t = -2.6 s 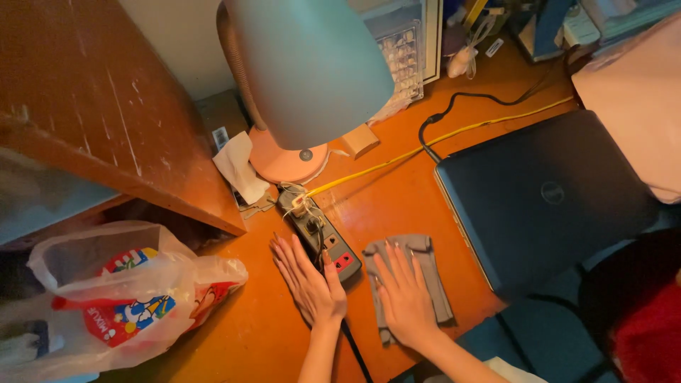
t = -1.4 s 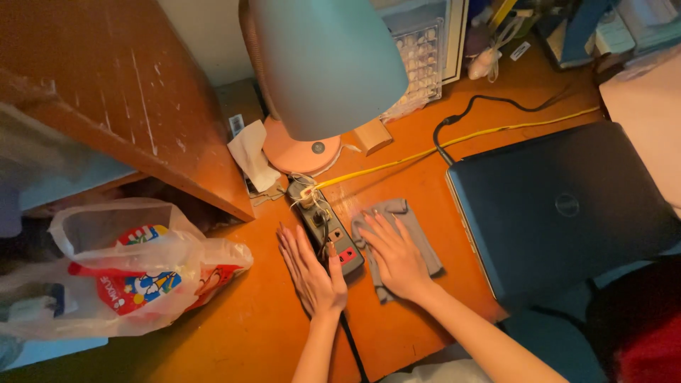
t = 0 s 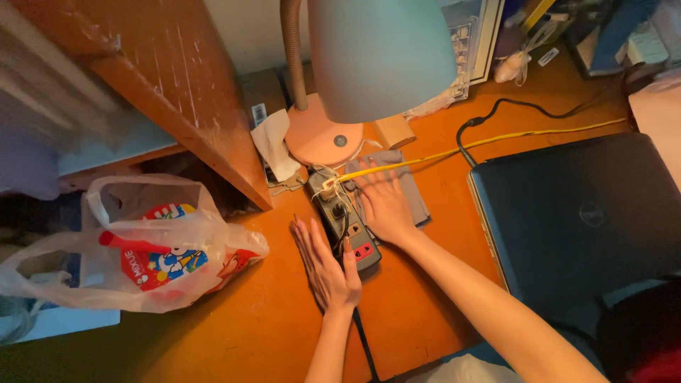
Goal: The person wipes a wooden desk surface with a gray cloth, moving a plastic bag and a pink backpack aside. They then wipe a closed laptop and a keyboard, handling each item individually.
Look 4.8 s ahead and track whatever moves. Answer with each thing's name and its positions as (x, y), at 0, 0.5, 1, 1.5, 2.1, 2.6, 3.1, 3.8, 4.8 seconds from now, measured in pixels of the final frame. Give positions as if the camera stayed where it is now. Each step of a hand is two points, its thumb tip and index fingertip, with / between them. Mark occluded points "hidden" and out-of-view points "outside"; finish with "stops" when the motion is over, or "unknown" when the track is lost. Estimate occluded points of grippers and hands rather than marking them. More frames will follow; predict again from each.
gray cloth: (387, 194) (424, 271) (388, 183) (439, 275) (406, 214) (442, 202) (421, 269) (412, 259) (442, 209)
right hand: (361, 195)/(352, 176) (398, 275)/(382, 250) (363, 184)/(354, 159) (418, 278)/(400, 255) (384, 211)/(374, 189) (421, 191)/(418, 170) (394, 270)/(383, 247) (387, 260)/(373, 238) (422, 201)/(420, 180)

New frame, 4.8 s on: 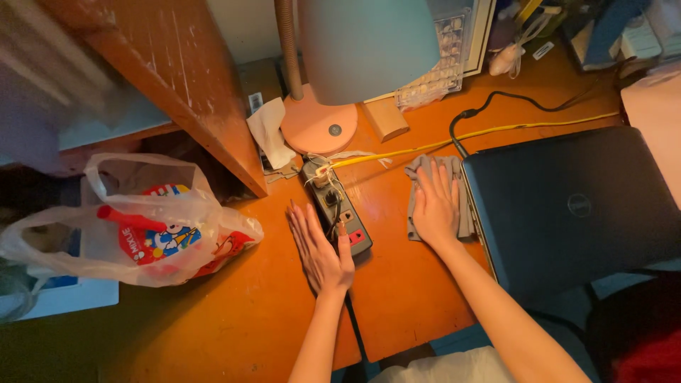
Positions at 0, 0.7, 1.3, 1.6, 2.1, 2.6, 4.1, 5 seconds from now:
gray cloth: (439, 198) (439, 202) (441, 276) (410, 203) (430, 280) (441, 187) (432, 281) (417, 338)
left hand: (343, 233)/(307, 206) (343, 234)/(307, 206) (343, 231)/(308, 205) (348, 231)/(312, 205) (348, 229)/(314, 204) (350, 229)/(316, 205) outside/(294, 372) outside/(304, 374)
right hand: (420, 189)/(419, 169) (418, 193)/(417, 171) (418, 288)/(399, 267) (380, 209)/(369, 188) (399, 282)/(388, 257) (413, 180)/(409, 159) (407, 287)/(391, 269) (391, 344)/(377, 324)

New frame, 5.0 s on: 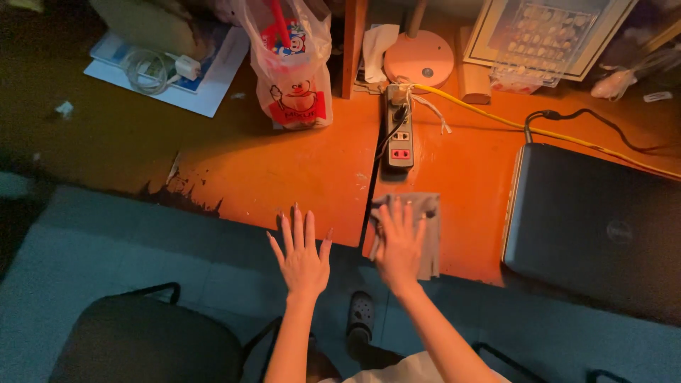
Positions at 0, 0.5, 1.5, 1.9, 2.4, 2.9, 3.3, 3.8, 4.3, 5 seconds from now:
gray cloth: (406, 234) (472, 265) (390, 243) (472, 258) (339, 209) (245, 203) (256, 181) (233, 189) (287, 162) (256, 199)
left hand: (330, 238)/(310, 212) (331, 240)/(312, 214) (315, 218)/(309, 185) (322, 221)/(315, 188) (241, 211)/(230, 183) (172, 227)/(157, 207) (153, 241)/(132, 225) (143, 243)/(124, 226) (145, 241)/(131, 223) (132, 239)/(118, 220)
right hand: (384, 233)/(381, 205) (458, 254)/(462, 232) (372, 258)/(370, 225) (455, 256)/(463, 239) (331, 227)/(304, 201) (237, 233)/(204, 213) (252, 195)/(227, 172) (228, 211)/(210, 195) (276, 168)/(264, 148) (248, 227)/(232, 212)

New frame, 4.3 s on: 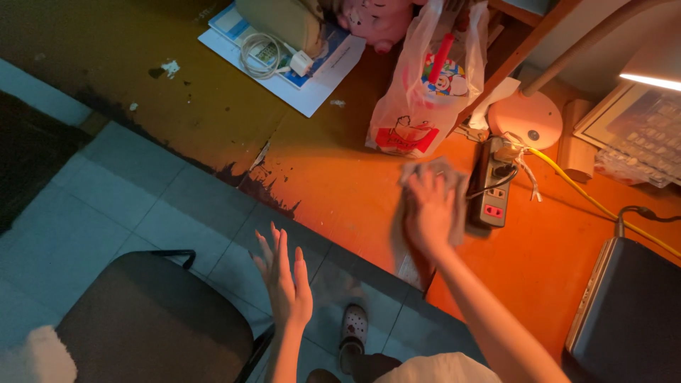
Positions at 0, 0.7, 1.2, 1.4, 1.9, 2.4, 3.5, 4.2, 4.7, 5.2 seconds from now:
gray cloth: (432, 202) (415, 243) (247, 183) (224, 163) (388, 228) (298, 170) (163, 115) (72, 93) (85, 34) (129, 50)
left hand: (298, 258)/(283, 231) (280, 250)/(267, 223) (205, 228)/(201, 206) (193, 223)/(186, 201) (280, 206)/(249, 180) (260, 186)/(236, 165) (83, 117)/(60, 112) (65, 114)/(44, 121) (64, 117)/(51, 122) (60, 111)/(43, 117)
right hand: (417, 204)/(411, 179) (396, 269)/(381, 247) (225, 207)/(214, 191) (203, 183)/(193, 166) (371, 238)/(362, 221) (282, 183)/(272, 168) (146, 138)/(134, 124) (65, 123)/(39, 115) (69, 50)/(56, 37) (111, 60)/(106, 46)

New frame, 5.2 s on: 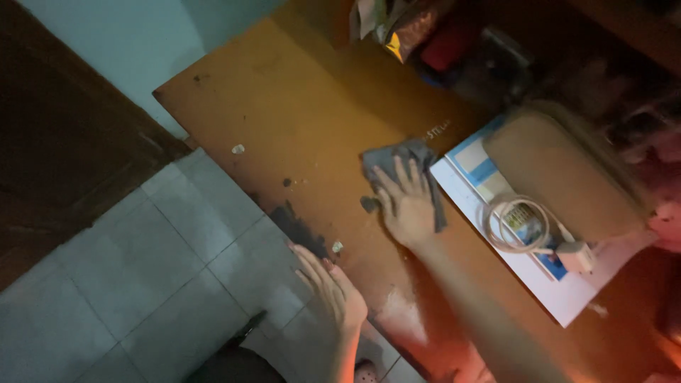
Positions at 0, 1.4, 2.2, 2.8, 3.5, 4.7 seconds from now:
gray cloth: (404, 184) outside outside outside outside outside
left hand: (331, 265)/(295, 246) outside outside outside outside outside
right hand: (380, 191)/(376, 168) outside outside outside outside outside

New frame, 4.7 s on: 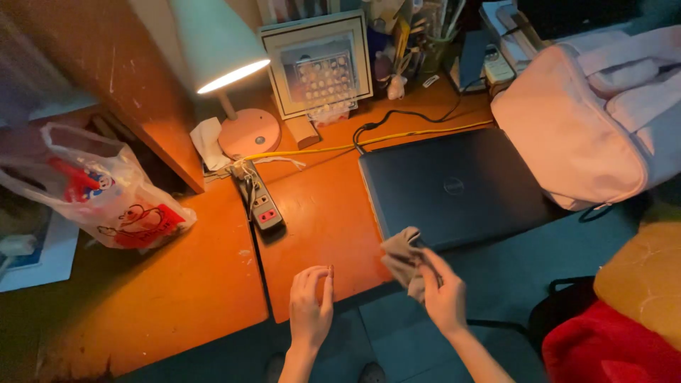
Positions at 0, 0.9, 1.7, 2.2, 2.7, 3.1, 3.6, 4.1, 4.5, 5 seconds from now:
gray cloth: (410, 262) (378, 199) (416, 183) (444, 198) (429, 208) stops
pink backpack: (594, 115) (594, 115) (594, 115) (594, 115) (594, 115) (543, 184) (555, 190) (561, 188) (564, 191) (617, 152)
left hand: (330, 278)/(332, 275) (327, 224)/(326, 212) (356, 187)/(358, 171) (416, 177)/(421, 158) (549, 147)/(536, 126) (577, 148)/(554, 130) outside outside (603, 151)/(563, 142) outside/(644, 96)
right hand: (424, 268)/(423, 250) (364, 207)/(349, 191) (397, 184)/(390, 166) (437, 196)/(449, 169) (674, 138)/outside (677, 111)/outside outside outside outside outside

